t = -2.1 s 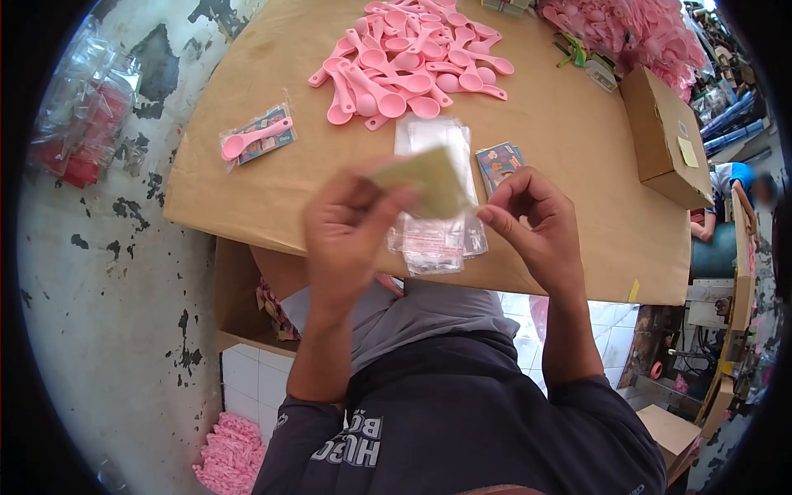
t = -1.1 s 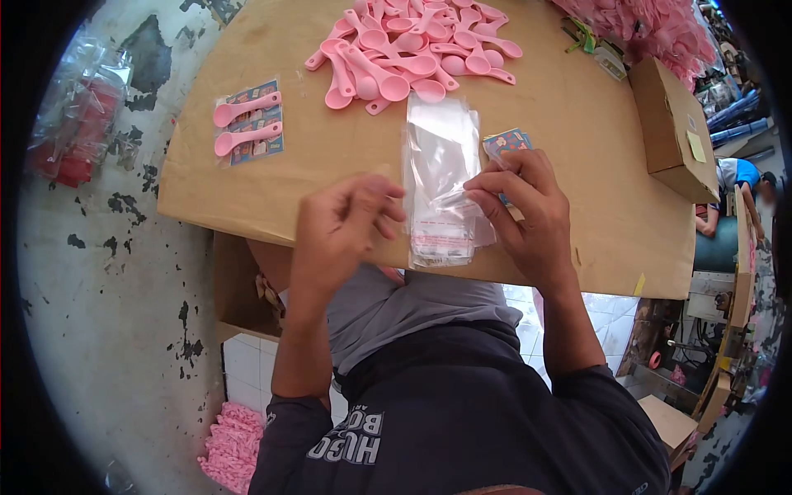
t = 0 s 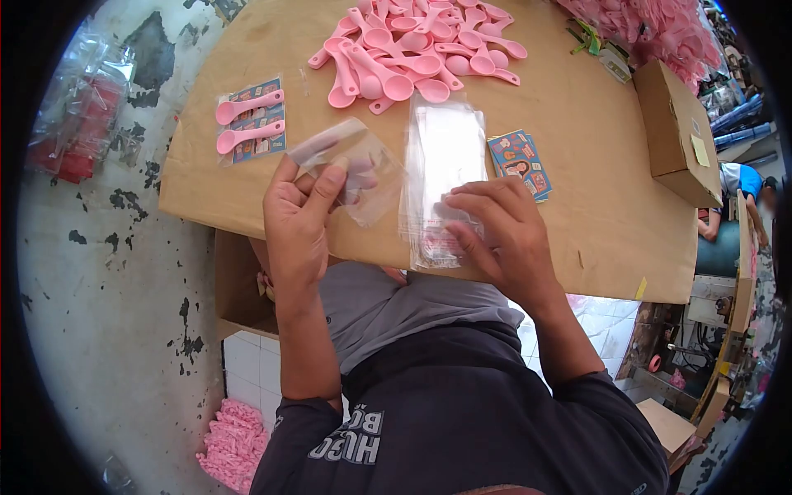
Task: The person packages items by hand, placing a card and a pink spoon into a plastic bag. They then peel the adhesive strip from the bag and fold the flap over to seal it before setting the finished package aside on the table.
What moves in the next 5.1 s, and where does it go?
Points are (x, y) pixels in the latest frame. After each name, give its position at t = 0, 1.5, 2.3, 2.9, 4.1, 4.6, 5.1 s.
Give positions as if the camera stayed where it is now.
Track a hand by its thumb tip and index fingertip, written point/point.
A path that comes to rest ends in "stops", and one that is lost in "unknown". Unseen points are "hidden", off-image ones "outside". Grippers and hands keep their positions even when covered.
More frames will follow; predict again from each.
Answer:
clear plastic bag: (346, 167) (333, 168) (338, 162) (337, 164) (351, 160) (392, 150) (419, 164)
clear plastic bag: (443, 179) (447, 183) (514, 95) (452, 172) (449, 179) stops
blue illustrated card: (519, 163) (519, 163) (519, 163) (519, 163) (517, 168) (552, 151) (472, 190)
left hand: (340, 156)/(337, 136) (322, 163)/(322, 147) (324, 159)/(323, 141) (324, 161)/(325, 143) (342, 154)/(340, 136) (388, 134)/(384, 111) (422, 142)/(419, 117)
right hand: (451, 229)/(457, 205) (470, 193)/(481, 153) (532, 124)/(553, 88) (490, 151)/(495, 108) (528, 173)/(555, 168) (552, 164)/(554, 160) (495, 200)/(489, 196)

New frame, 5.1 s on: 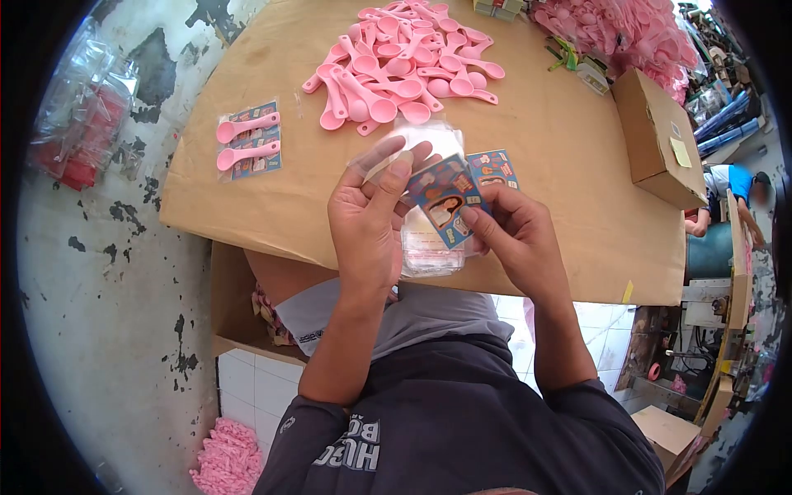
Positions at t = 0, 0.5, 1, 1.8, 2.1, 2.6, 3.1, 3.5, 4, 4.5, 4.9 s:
clear plastic bag: (398, 177) (433, 177) (418, 192) (406, 195) (376, 192) (342, 198) (303, 187) (334, 178) (403, 201) (377, 196) (410, 229)
blue illustrated card: (448, 200) (437, 176) (411, 192) (398, 190) (367, 185) (328, 191) (292, 185) (322, 171) (389, 191) (367, 188) (392, 209)
pink plastic spoon: (473, 92) (473, 92) (473, 92) (473, 92) (473, 92) (473, 92) (479, 108) (424, 210) (386, 182) (358, 174) (391, 197)
left hand: (399, 157)/(398, 136) (433, 173)/(428, 148) (423, 170)/(400, 121) (423, 174)/(432, 131) (359, 149)/(379, 128) (305, 160)/(328, 137) (268, 162)/(283, 136) (289, 150)/(318, 124) (365, 155)/(395, 135) (345, 145)/(377, 128) (381, 162)/(428, 149)
right hand: (469, 208)/(465, 206) (476, 195)/(479, 183) (455, 201)/(449, 193) (445, 211)/(475, 208) (447, 232)/(451, 225) (523, 100)/(526, 82) (507, 124)/(505, 111) (468, 227)/(462, 213) (438, 221)/(459, 198) (469, 239)/(473, 218) (432, 215)/(408, 190)

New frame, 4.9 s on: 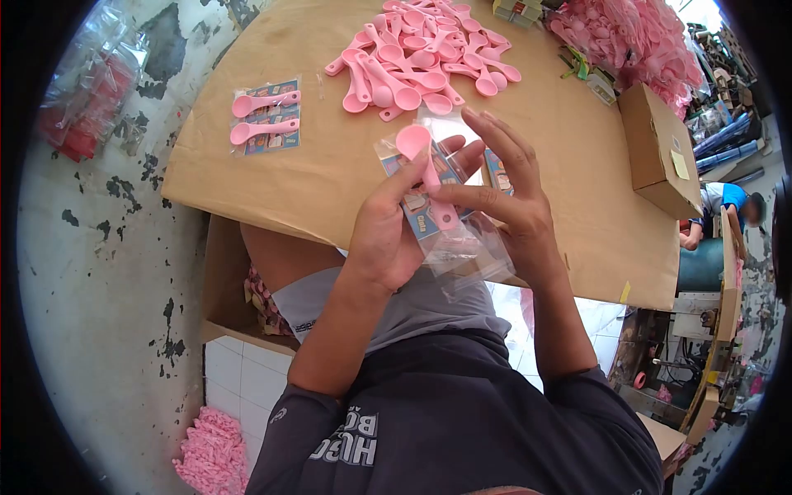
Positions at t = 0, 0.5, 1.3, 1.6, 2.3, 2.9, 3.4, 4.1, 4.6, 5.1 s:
clear plastic bag: (439, 210) (462, 189) (482, 215) (486, 224) (463, 206) (484, 216) (474, 216) (267, 121) (257, 113) (257, 113)
blue illustrated card: (424, 189) (458, 205) (477, 230) (482, 237) (461, 207) (482, 218) (474, 216) (272, 124) (261, 116) (261, 116)
pink plastic spoon: (427, 176) (471, 158) hidden hidden hidden hidden hidden (261, 119) (253, 107) (253, 107)
left hand: (417, 143)/(459, 137) (463, 176)/(469, 154) (487, 207)/(481, 140) (492, 224)/(485, 155) (458, 176)/(464, 161) (447, 181)/(455, 169) (457, 199)/(450, 174) (291, 129)/(278, 104) (346, 152)/(356, 165) (435, 178)/(444, 184)
right hand: (460, 199)/(443, 171) (479, 189)/(487, 151) (508, 156)/(512, 137) (523, 153)/(524, 138) (508, 174)/(496, 167) (520, 177)/(506, 177) (498, 190)/(498, 164) (536, 167)/(543, 159) (462, 204)/(464, 195) (490, 210)/(499, 187)

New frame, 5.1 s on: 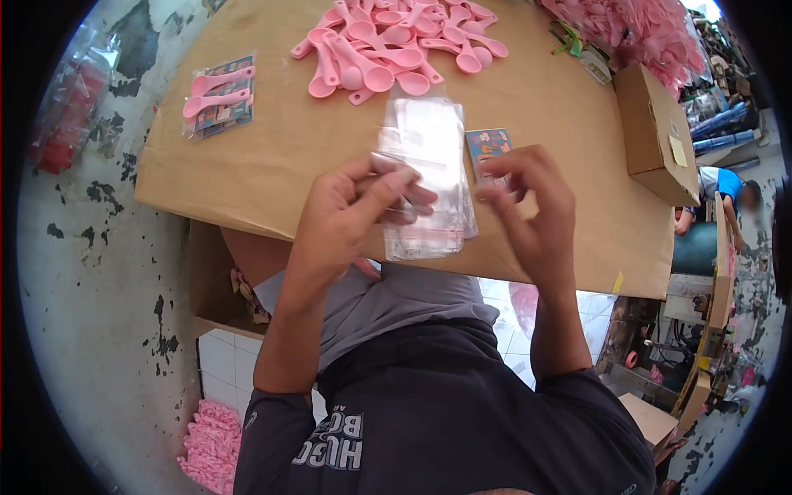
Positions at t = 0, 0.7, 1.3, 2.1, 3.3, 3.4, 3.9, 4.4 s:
clear plastic bag: (408, 179) (378, 152) (384, 162) (403, 163) (428, 177) (428, 188) (409, 178) (363, 168)
blue illustrated card: (490, 156) (528, 145) (434, 184) (454, 179) (424, 178) (428, 198) (405, 179) (356, 160)
left hand: (405, 170)/(417, 175) (384, 156)/(383, 136) (384, 146)/(385, 121) (412, 150)/(411, 122) (434, 150)/(409, 92) (417, 145)/(389, 76) (420, 146)/(414, 88) (355, 118)/(375, 98)
right hand: (470, 204)/(479, 179) (543, 145)/(547, 140) (463, 191)/(460, 181) (488, 176)/(480, 169) (465, 182)/(459, 169) (458, 193)/(454, 180) (441, 196)/(459, 193) (439, 219)/(442, 215)

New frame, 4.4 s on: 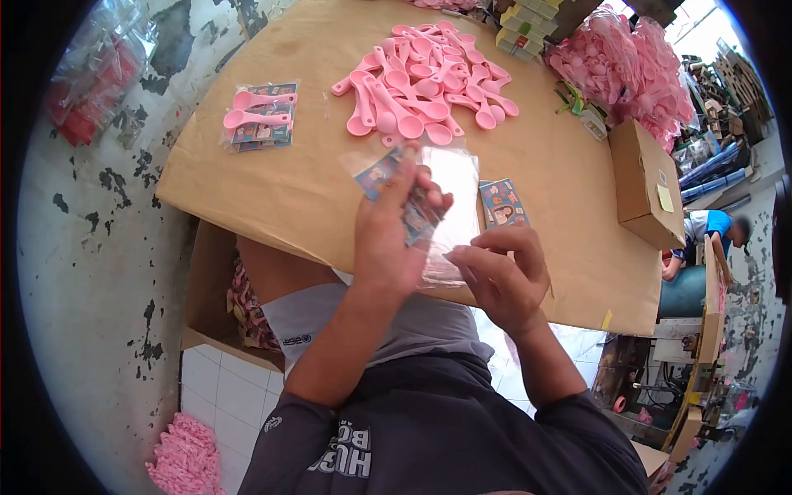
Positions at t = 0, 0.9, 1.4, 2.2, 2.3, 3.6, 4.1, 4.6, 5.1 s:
clear plastic bag: (403, 202) (358, 211) (360, 210) (357, 178) (365, 180) (417, 204) (415, 198) (441, 221) (418, 206)
blue illustrated card: (397, 194) (350, 203) (353, 202) (349, 174) (357, 175) (405, 191) (407, 187) (432, 209) (413, 197)
pink plastic spoon: hidden (483, 87) (497, 93) (447, 214) (440, 212) (396, 183) (398, 178) (427, 197) (406, 186)
left hand: (402, 159)/(415, 144) (341, 168)/(353, 149) (345, 170)/(358, 150) (314, 153)/(332, 122) (323, 156)/(343, 123) (389, 160)/(410, 133) (387, 141)/(423, 121) (424, 167)/(458, 159) (399, 152)/(427, 134)
right hand: (461, 251)/(466, 245) (480, 95)/(474, 72) (497, 109)/(494, 93) (495, 223)/(501, 219) (491, 224)/(496, 218) (466, 230)/(466, 225) (571, 191)/(580, 155) (454, 255)/(445, 235) (472, 249)/(471, 234)

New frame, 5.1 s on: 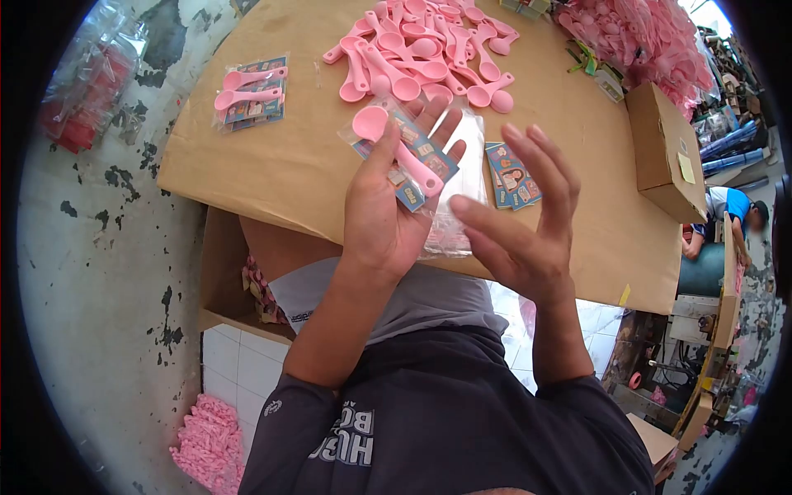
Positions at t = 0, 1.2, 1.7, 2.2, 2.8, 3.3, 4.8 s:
clear plastic bag: (412, 171) (479, 194) (480, 213) (492, 218) (482, 215) (485, 227) (493, 225)
blue illustrated card: (406, 161) (477, 210) (476, 228) (489, 234) (479, 233) (486, 235) (493, 225)
pink plastic spoon: (397, 150) (486, 165) hidden hidden hidden hidden (489, 272)
left hand: (384, 114)/(418, 93) (484, 178)/(486, 149) (487, 199)/(481, 136) (500, 216)/(499, 152) (489, 205)/(480, 141) (492, 215)/(488, 159) (450, 188)/(452, 177)
right hand: (472, 216)/(467, 200) (489, 193)/(512, 129) (518, 165)/(529, 140) (532, 160)/(537, 142) (521, 167)/(529, 143) (569, 147)/(577, 142) (529, 196)/(525, 193)

